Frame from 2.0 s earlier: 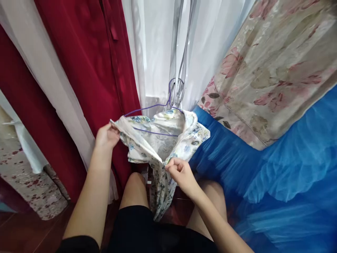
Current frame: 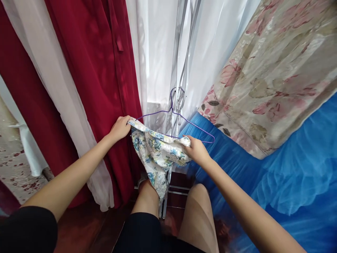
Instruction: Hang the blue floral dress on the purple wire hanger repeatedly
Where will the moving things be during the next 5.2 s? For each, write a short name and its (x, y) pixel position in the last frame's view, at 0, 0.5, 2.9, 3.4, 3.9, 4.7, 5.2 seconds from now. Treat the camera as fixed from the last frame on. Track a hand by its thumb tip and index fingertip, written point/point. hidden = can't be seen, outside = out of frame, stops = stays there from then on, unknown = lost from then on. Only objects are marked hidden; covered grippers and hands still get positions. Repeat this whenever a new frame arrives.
blue floral dress: (157, 155) (161, 158) hidden (129, 201) (173, 164) (167, 170) (170, 174)
purple wire hanger: (173, 124) (173, 124) hidden (156, 162) (187, 116) (182, 128) (182, 128)
right hand: (185, 146)/(181, 137) (190, 152)/(183, 149) (161, 210)/(150, 176) (212, 154)/(207, 160) (248, 134)/(243, 135) (180, 192)/(177, 204) (180, 194)/(178, 208)

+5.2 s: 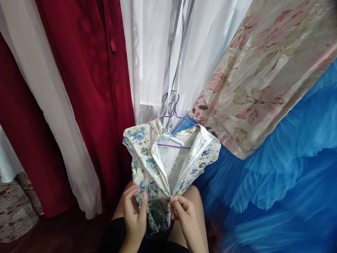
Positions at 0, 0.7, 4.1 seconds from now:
blue floral dress: (161, 176) (167, 165) (167, 218)
left hand: (148, 196)/(140, 189) (169, 201)/(169, 205) (141, 192)/(134, 191)
right hand: (170, 194)/(168, 209) (168, 198)/(161, 211) (183, 222)/(178, 210)

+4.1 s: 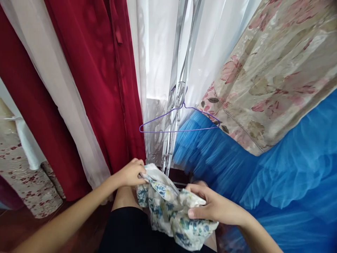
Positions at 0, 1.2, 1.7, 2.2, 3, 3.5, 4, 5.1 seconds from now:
blue floral dress: (174, 209) (172, 154) (171, 156) (170, 158) (141, 188) (156, 171) (163, 163) (168, 160)
purple wire hanger: (182, 118) (182, 118) (182, 118) (182, 118) hidden hidden (174, 121) (174, 121)
left hand: (148, 184)/(142, 182) (151, 119)/(148, 121) unknown
right hand: (190, 215)/(185, 203) (208, 124)/(207, 126) unknown

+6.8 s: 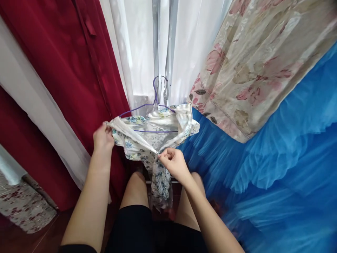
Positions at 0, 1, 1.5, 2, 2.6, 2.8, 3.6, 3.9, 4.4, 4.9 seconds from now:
blue floral dress: (158, 151) (171, 212) (177, 180) (169, 159) (164, 168) (158, 168) (162, 156) (159, 152) (93, 214) (159, 158)
purple wire hanger: (155, 117) (155, 117) (155, 117) (155, 117) (155, 117) (155, 117) (155, 117) (142, 101) (119, 160) (185, 123)
left hand: (108, 120)/(109, 124) (178, 181)/(181, 176) (164, 179)/(164, 178) (152, 158)/(148, 160) (131, 175)/(128, 180) (119, 148)/(122, 148) (135, 113)/(136, 117) (130, 109)/(129, 112) (154, 131)/(159, 148) (123, 145)/(142, 150)
right hand: (159, 156)/(163, 161) (180, 199)/(173, 198) (210, 151)/(210, 150) (177, 115)/(176, 115) (184, 119)/(186, 125) (183, 121)/(179, 124) (195, 126)/(199, 131) (197, 100)/(202, 114) (166, 171)/(159, 145) (200, 153)/(207, 144)

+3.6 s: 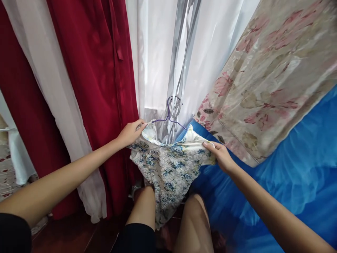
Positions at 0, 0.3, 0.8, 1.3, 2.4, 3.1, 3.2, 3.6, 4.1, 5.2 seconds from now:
blue floral dress: (168, 170) (167, 166) (98, 226) (165, 172) (164, 177) (164, 175) (164, 175) (168, 174) (170, 170) (170, 169)
purple wire hanger: (168, 125) (158, 116) (132, 171) (194, 140) (179, 133) stops
left hand: (147, 125)/(147, 128) (143, 122)/(142, 124) (166, 145)/(168, 163) (132, 155)/(148, 162) (167, 213)/(166, 195) (173, 222)/(173, 203) (174, 223)/(175, 204) (139, 193)/(132, 184) (174, 215)/(170, 223) (171, 125)/(172, 126)
right hand: (204, 143)/(207, 149) (209, 120)/(212, 134) (171, 187)/(167, 159) (208, 172)/(215, 163) (173, 194)/(175, 207) (178, 195)/(180, 202) (179, 195)/(180, 204) (179, 205)/(184, 218) (176, 190)/(184, 203) (177, 157)/(178, 165)

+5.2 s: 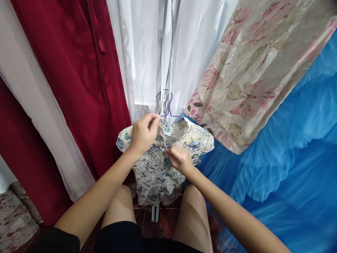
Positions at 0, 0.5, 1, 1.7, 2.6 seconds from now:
blue floral dress: (161, 163) (168, 164) (197, 177) (189, 217) (154, 168)
left hand: (159, 119)/(161, 121) (126, 146)/(125, 150) (188, 172)/(190, 180) (163, 228)/(162, 224) (122, 140)/(129, 138)
right hand: (169, 152)/(170, 159) (176, 162)/(178, 167) (195, 173)/(188, 176) (198, 197)/(195, 196) (184, 144)/(184, 133)

